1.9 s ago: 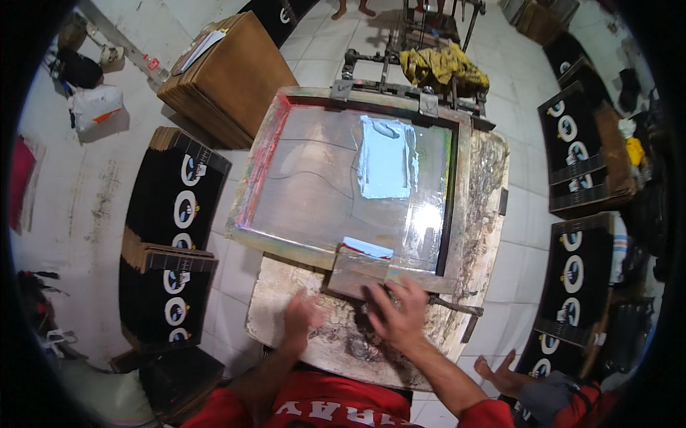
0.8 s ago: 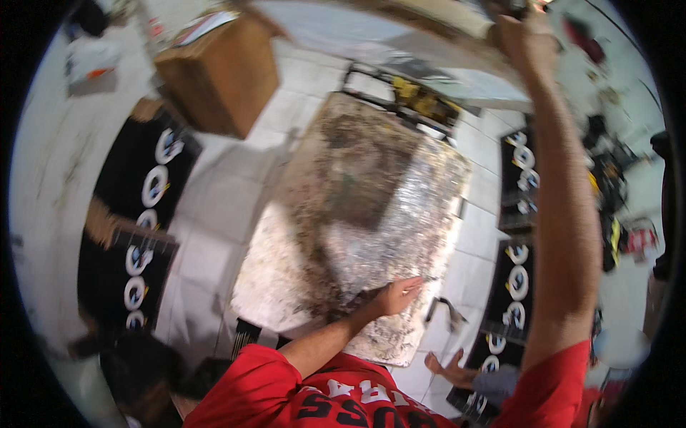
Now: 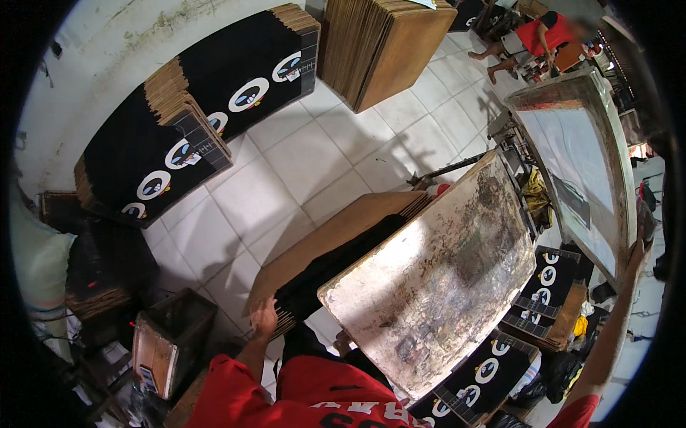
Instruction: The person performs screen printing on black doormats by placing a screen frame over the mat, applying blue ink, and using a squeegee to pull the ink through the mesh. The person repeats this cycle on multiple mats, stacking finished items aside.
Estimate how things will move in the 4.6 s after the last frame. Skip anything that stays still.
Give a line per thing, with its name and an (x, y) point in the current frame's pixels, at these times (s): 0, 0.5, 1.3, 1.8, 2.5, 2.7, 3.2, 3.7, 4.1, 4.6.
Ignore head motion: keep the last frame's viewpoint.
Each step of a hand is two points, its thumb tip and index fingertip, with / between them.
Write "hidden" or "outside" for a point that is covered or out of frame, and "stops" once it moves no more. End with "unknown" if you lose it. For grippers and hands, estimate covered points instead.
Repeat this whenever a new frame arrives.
wooden screen printing frame: (573, 171) (573, 162) (566, 150) (562, 151) (561, 150) (564, 159) (563, 167) (527, 214) (457, 214) (454, 218)
wooden squeegee: (646, 209) (643, 219) (635, 206) (639, 218) (638, 218) (638, 217) (637, 217) (571, 272) (513, 275) (508, 202)
black printed mat on board: (332, 244) (329, 218) (300, 128) (437, 267) (450, 279) (448, 278) (452, 277) (479, 295) stops
left hand: (275, 300)/(271, 296) (274, 232)/(265, 236) (114, 205)/(116, 215) (314, 252)/(304, 254) (342, 270)/(326, 246) (340, 268)/(320, 243) (349, 259)/(325, 232) (468, 124)/(461, 133) (369, 183)/(368, 189) (370, 208)/(346, 190)
right hand: (637, 228)/(644, 226) (636, 226)/(643, 222) (634, 212)/(643, 213) (636, 225)/(645, 222) (648, 210)/(654, 208) (648, 209)/(654, 206) (633, 230)/(641, 227) (561, 291)/(580, 283) (511, 288)/(522, 280) (510, 210)/(515, 201)

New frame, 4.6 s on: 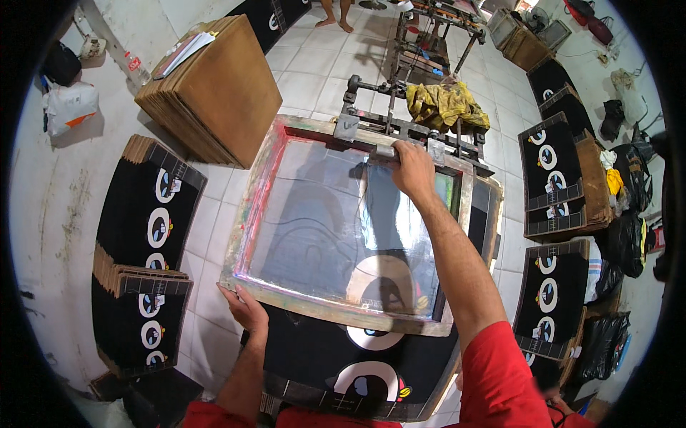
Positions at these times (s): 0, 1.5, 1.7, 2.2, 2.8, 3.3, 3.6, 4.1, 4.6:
wooden screen printing frame: (348, 219) (348, 219) (350, 218) (351, 219) (332, 223) (371, 57) (398, 53) (412, 62) (398, 55)
wooden squeegee: (390, 157) (386, 241) (388, 244) (393, 248) (448, 250) (548, 8) (557, 3) (558, 1) (552, 5)
black printed mat on board: hidden hidden hidden hidden hidden hidden hidden (285, 294) (220, 293)
left hand: (237, 286)/(217, 282) (241, 287)/(221, 283) (241, 286)/(223, 281) (238, 280)/(223, 274) (165, 256)/(168, 234) (262, 360)/(262, 359) (264, 365)/(265, 363) (264, 378)/(261, 372) (176, 322)/(178, 326)
right hand: (398, 165)/(396, 150) (402, 247)/(397, 239) (401, 251)/(396, 242) (405, 264)/(397, 246) (464, 287)/(471, 255) (555, 22)/outside (554, 6)/outside (558, 10)/outside (554, 7)/outside

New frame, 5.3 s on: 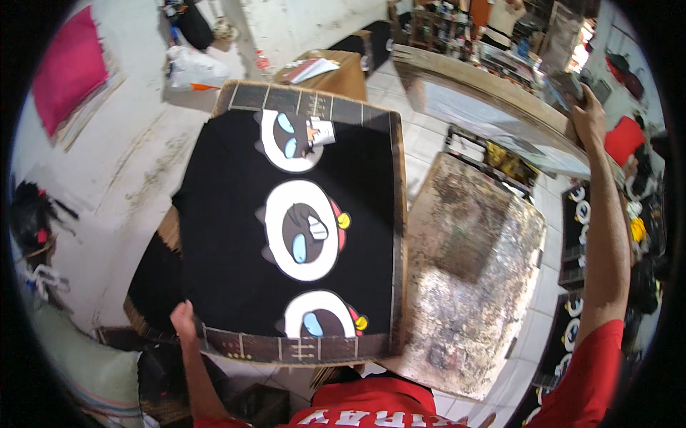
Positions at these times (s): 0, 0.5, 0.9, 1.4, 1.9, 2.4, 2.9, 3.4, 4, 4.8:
wooden screen printing frame: (493, 112) (505, 118) (504, 117) (504, 126) (510, 121) (529, 130) (530, 129) (514, 119) (495, 112) (475, 191)
wooden squeegee: (566, 91) (575, 97) hidden hidden hidden hidden hidden hidden hidden (519, 208)
black printed mat on board: (292, 225) (446, 279) (449, 282) (449, 285) (448, 280) (445, 279) (446, 279) (442, 281) (450, 281) (447, 296)
left hand: (187, 299)/(188, 315) (352, 320)/(341, 307) (355, 320)/(341, 307) (350, 319)/(337, 302) (371, 306)/(364, 282) (510, 348)/(512, 342) (530, 342)/(533, 340) (345, 315)/(324, 298) (350, 321)/(329, 303) (331, 181)/(347, 180)
right hand: (571, 96)/(579, 80) (576, 104)/(582, 93) (572, 93)/(576, 83) (570, 80)/(573, 69) (571, 78)/(576, 74) (577, 82)/(577, 70) (575, 81)/(577, 68) (574, 82)/(580, 75) (559, 66)/(564, 59) (525, 230)/(529, 207)

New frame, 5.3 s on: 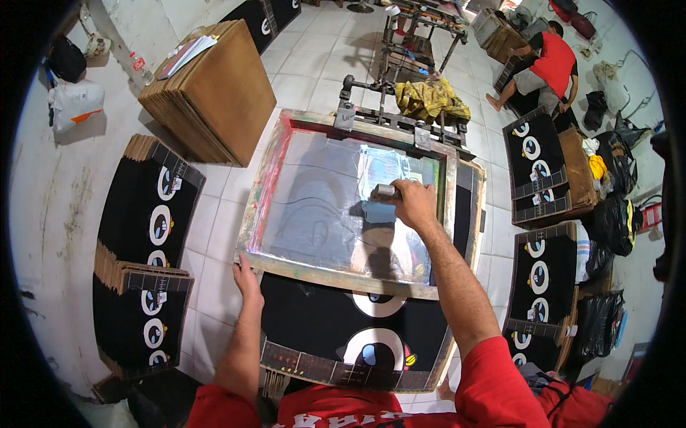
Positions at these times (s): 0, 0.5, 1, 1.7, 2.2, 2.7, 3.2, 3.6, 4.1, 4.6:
wooden screen printing frame: (352, 201) (348, 201) (348, 201) (348, 201) (347, 203) (350, 200) (351, 200) (353, 173) (376, 61) (394, 55)
wooden squeegee: (390, 194) (389, 188) (381, 176) (388, 194) (383, 190) (384, 216) (398, 241) (454, 177) (508, 28) (522, 20)
left hand: (241, 254)/(239, 255) (247, 266)/(227, 262) (249, 266)/(227, 263) (250, 266)/(228, 262) (250, 266)/(228, 262) (251, 264)/(230, 260) (247, 257)/(237, 250) (185, 216)/(191, 198) (275, 355)/(276, 353) (266, 361)/(259, 359)
right hand: (398, 201)/(394, 190) (394, 194)/(391, 183) (394, 178)/(389, 167) (400, 197)/(396, 188) (397, 190)/(394, 183) (398, 222)/(394, 214) (406, 263)/(400, 241) (465, 213)/(468, 178) (510, 35)/(525, 16) (516, 25)/(537, 12)

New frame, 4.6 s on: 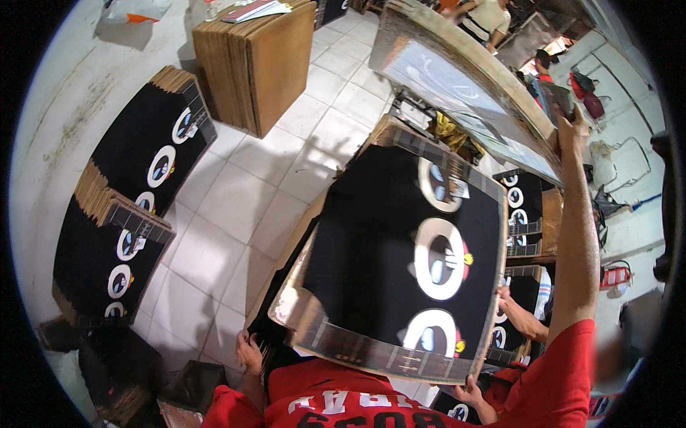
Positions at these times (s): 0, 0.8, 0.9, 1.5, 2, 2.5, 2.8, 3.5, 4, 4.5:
wooden screen printing frame: (466, 91) (460, 90) (459, 89) (463, 94) (476, 94) (480, 97) (462, 147) (378, 193) stops
wooden squeegee: (557, 102) (552, 97) (550, 95) (552, 99) (543, 118) (531, 139) (522, 154) (418, 199) (417, 209) (420, 167)
black printed mat on board: (281, 278) (155, 179) (135, 167) (360, 248) (394, 254) (393, 250) (415, 257) stops
left hand: (251, 333)/(242, 330) (26, 240)/(33, 251) unknown
right hand: (554, 104)/(569, 99) (552, 100)/(564, 92) (552, 101)/(564, 92) (551, 105)/(564, 97) (558, 104)/(566, 94) (562, 102)/(571, 93) (522, 172)/(531, 159) (426, 206)/(423, 195) (426, 214)/(423, 205) (424, 174)/(426, 165)

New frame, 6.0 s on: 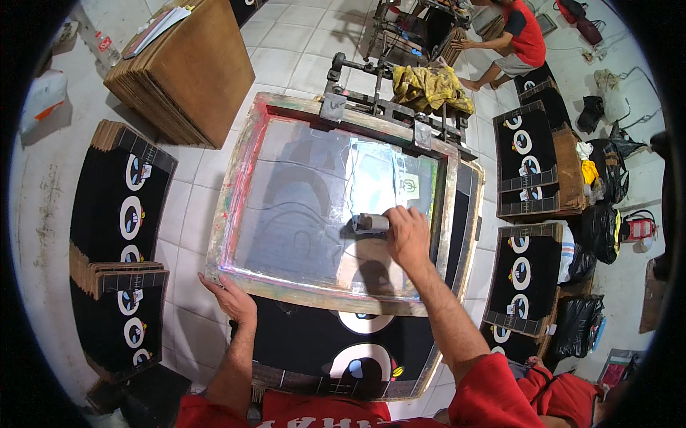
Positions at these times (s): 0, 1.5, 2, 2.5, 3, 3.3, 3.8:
wooden screen printing frame: (334, 201) hidden (342, 210) (382, 123) (426, 29) (428, 24) (413, 38)
wooden squeegee: (377, 223) (377, 187) (411, 289) (503, 210) (592, 82) (610, 22) (591, 31)
right hand: (393, 226)/(389, 219) (386, 186)/(383, 169) (409, 311)/(415, 287) unknown

